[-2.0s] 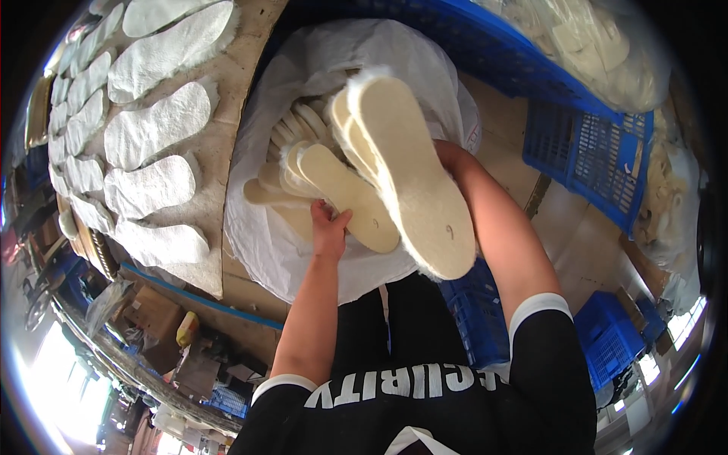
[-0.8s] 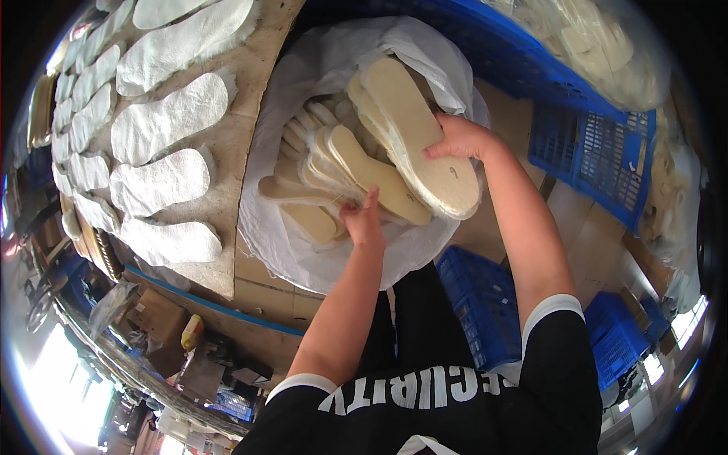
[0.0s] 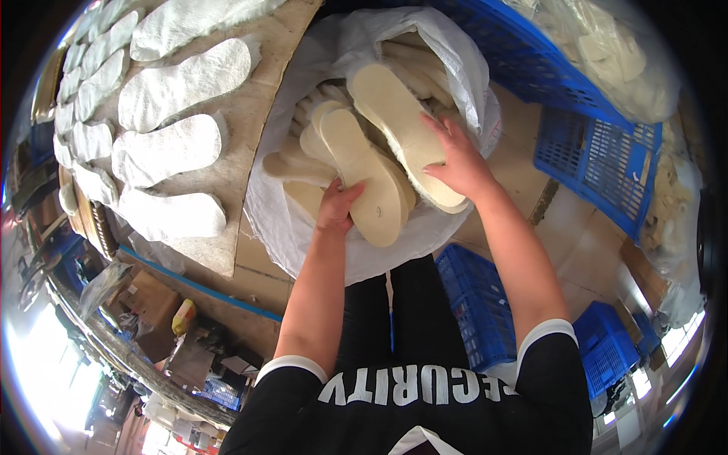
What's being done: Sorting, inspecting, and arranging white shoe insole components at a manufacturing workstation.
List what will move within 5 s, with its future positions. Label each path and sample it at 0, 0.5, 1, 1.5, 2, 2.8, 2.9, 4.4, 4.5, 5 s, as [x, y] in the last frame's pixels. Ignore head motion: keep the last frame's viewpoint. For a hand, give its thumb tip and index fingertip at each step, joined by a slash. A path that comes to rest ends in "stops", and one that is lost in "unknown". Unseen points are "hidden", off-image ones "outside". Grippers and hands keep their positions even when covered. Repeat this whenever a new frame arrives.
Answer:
bundle of fleece-lined insoles: [404, 134] [392, 138] [390, 135] [424, 109] [424, 109] [424, 109] [424, 109] hidden hidden hidden
bundle of fleece-lined insoles: [359, 173] [354, 167] [355, 166] [383, 126] [449, 240] [449, 240] [449, 240] hidden hidden hidden
white woven sack: [370, 146] [370, 146] [370, 146] [378, 143] [389, 156] [424, 183] [427, 188] [493, 224] [509, 211] [519, 185]
left hand: [363, 183]/[357, 173] [358, 173]/[361, 165] [356, 169]/[361, 163] [361, 118]/[380, 133] [269, 213]/[236, 210] [278, 264]/[301, 263] [281, 277]/[302, 277] [374, 276]/[380, 260] [380, 289]/[404, 252] [552, 94]/[550, 73]
right hand: [428, 170]/[426, 116] [416, 145]/[410, 114] [446, 133]/[448, 109] [454, 245]/[455, 236] [468, 301]/[477, 290] [576, 234]/[572, 221] [571, 243]/[565, 231] [601, 300]/[590, 295] [627, 258]/[619, 255] [507, 313]/[504, 307]

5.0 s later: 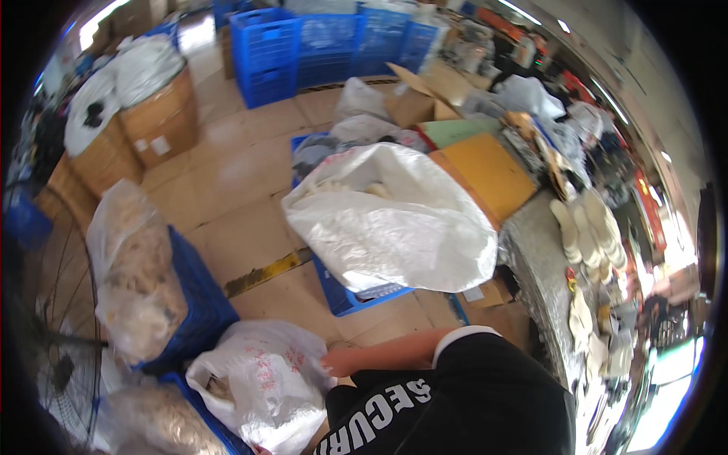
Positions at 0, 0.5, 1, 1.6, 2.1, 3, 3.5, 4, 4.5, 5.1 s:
small white fleece scrap: hidden hidden [570, 345] [570, 345] [572, 343] [486, 71] hidden hidden hidden hidden
red and yellow scissors: [570, 279] [570, 279] [570, 279] [570, 279] [570, 279] [570, 279] [568, 279] [595, 317] [614, 313] [612, 320]
left hand: [239, 434]/[235, 442] [303, 388]/[288, 380] [375, 353]/[365, 351] [565, 349]/[571, 350] [568, 339]/[570, 339] [476, 81]/[469, 71] [548, 245]/[546, 246] [595, 313]/[590, 312] [613, 316]/[610, 312] [601, 328]/[604, 325]
right hand: [326, 378]/[325, 372] [418, 383]/[420, 379] [486, 438]/[484, 440] [483, 430]/[479, 430] [535, 422]/[535, 421] [563, 334]/[569, 331] [555, 279]/[555, 281] [578, 326]/[585, 319] [637, 394]/[640, 388] [634, 400]/[634, 396]

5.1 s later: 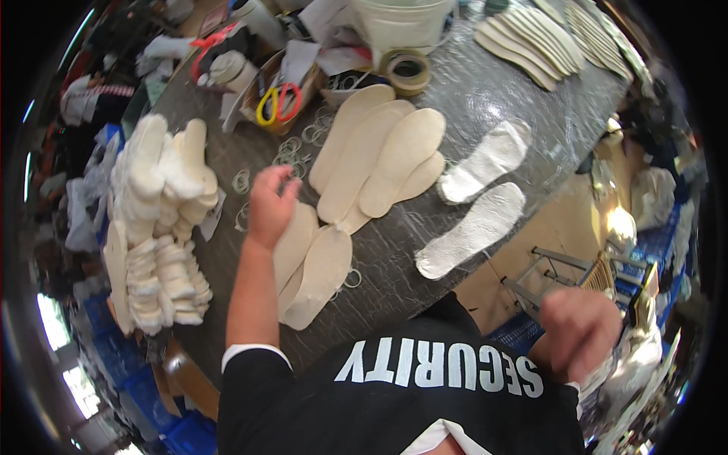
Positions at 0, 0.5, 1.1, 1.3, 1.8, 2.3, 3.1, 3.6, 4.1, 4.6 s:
stack of flat beige insoles: [293, 250] [293, 250] [279, 254] [300, 270] [312, 277] [305, 304] [359, 316] [542, 423] outside outside
flat beige insole: [320, 276] [321, 272] [312, 284] [229, 330] [289, 271] [286, 304] [337, 352] [545, 402] [569, 446] [574, 448]
left hand: [294, 188]/[286, 175] [305, 301]/[298, 290] [292, 310]/[300, 297] [238, 350]/[246, 338] [276, 282]/[258, 264] [285, 324]/[286, 304] [331, 352]/[323, 325] [504, 406]/[523, 388] [493, 340]/[491, 331] [520, 333]/[516, 325]
right hand: [572, 370]/[564, 359] [380, 296]/[376, 290] [328, 287]/[328, 279] [338, 286]/[337, 277] [327, 288]/[329, 273] [327, 303]/[324, 288] [397, 376]/[388, 363] [523, 423]/[532, 410] [551, 454]/[553, 451] [577, 446]/[571, 446]

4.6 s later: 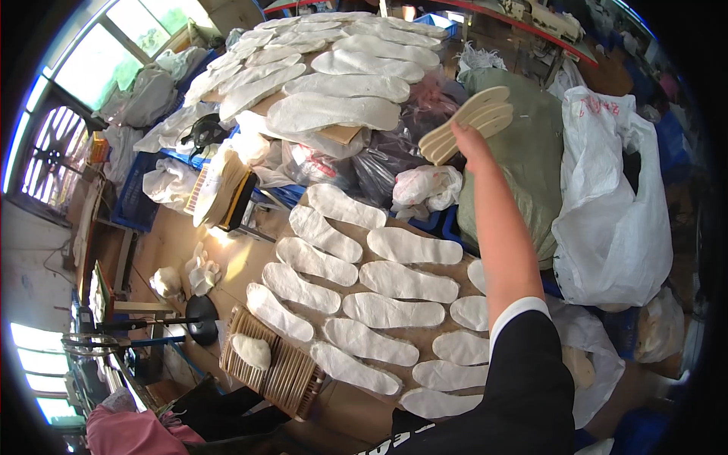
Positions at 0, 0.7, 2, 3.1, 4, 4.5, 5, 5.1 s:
stack of flat beige insoles: [469, 125] [430, 140] hidden hidden hidden hidden hidden hidden
left hand: [335, 440]/[333, 441] outside outside outside outside outside outside outside
right hand: [455, 125]/[465, 125] [410, 291]/[403, 286] outside outside outside outside outside outside

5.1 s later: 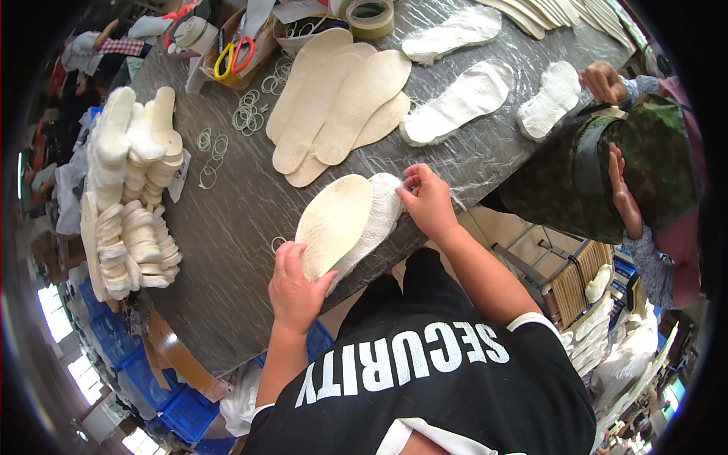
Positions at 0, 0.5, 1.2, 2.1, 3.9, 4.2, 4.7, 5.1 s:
beige insole marked 6: [331, 229] [330, 224] [359, 268] [114, 307] [186, 298] [204, 290] [280, 260] [355, 233]
white fleece insole liner: [375, 221] [374, 222] [357, 231] [357, 231] [357, 231] [357, 231] [357, 231] [390, 202]
left hand: [331, 276]/[301, 247] [333, 270]/[299, 239] [360, 325]/[335, 273] [104, 293]/[99, 305] [179, 294]/[184, 294] [197, 293]/[201, 289] [287, 304]/[268, 279] [342, 283]/[334, 253]
right hand: [404, 187]/[410, 177] [408, 193]/[406, 191] [401, 231]/[400, 236] [416, 192]/[415, 190] [444, 215]/[441, 199] [442, 213]/[438, 200] [421, 199]/[419, 191] [404, 195]/[403, 190]

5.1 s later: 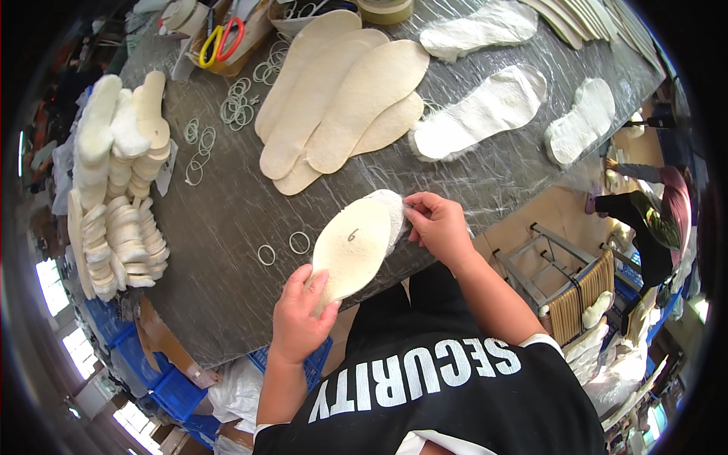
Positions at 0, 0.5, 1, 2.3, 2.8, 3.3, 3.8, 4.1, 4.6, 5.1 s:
beige insole marked 6: [347, 253] [358, 243] [357, 241] [352, 248] [343, 255] [349, 236] [322, 259] [321, 264] [325, 266] [328, 263]
white fleece insole liner: [390, 216] [398, 228] [396, 226] [333, 247] [332, 246] [328, 262] [324, 276] [314, 278] [300, 279] [297, 275]
left hand: [329, 305]/[322, 274] [341, 295]/[335, 264] [339, 292]/[333, 260] [345, 293]/[332, 258] [311, 276]/[308, 273] [306, 278]/[305, 271] [297, 292]/[301, 289] [301, 292]/[300, 292] [297, 287]/[303, 287] [298, 287]/[303, 287]
right hand: [406, 212]/[405, 205] [407, 214]/[404, 215] [408, 213]/[404, 217] [388, 275]/[337, 225] [388, 277]/[340, 208] [323, 292]/[294, 257] [317, 294]/[306, 285] [317, 290]/[309, 283] [316, 280]/[312, 273] [316, 278]/[312, 270]

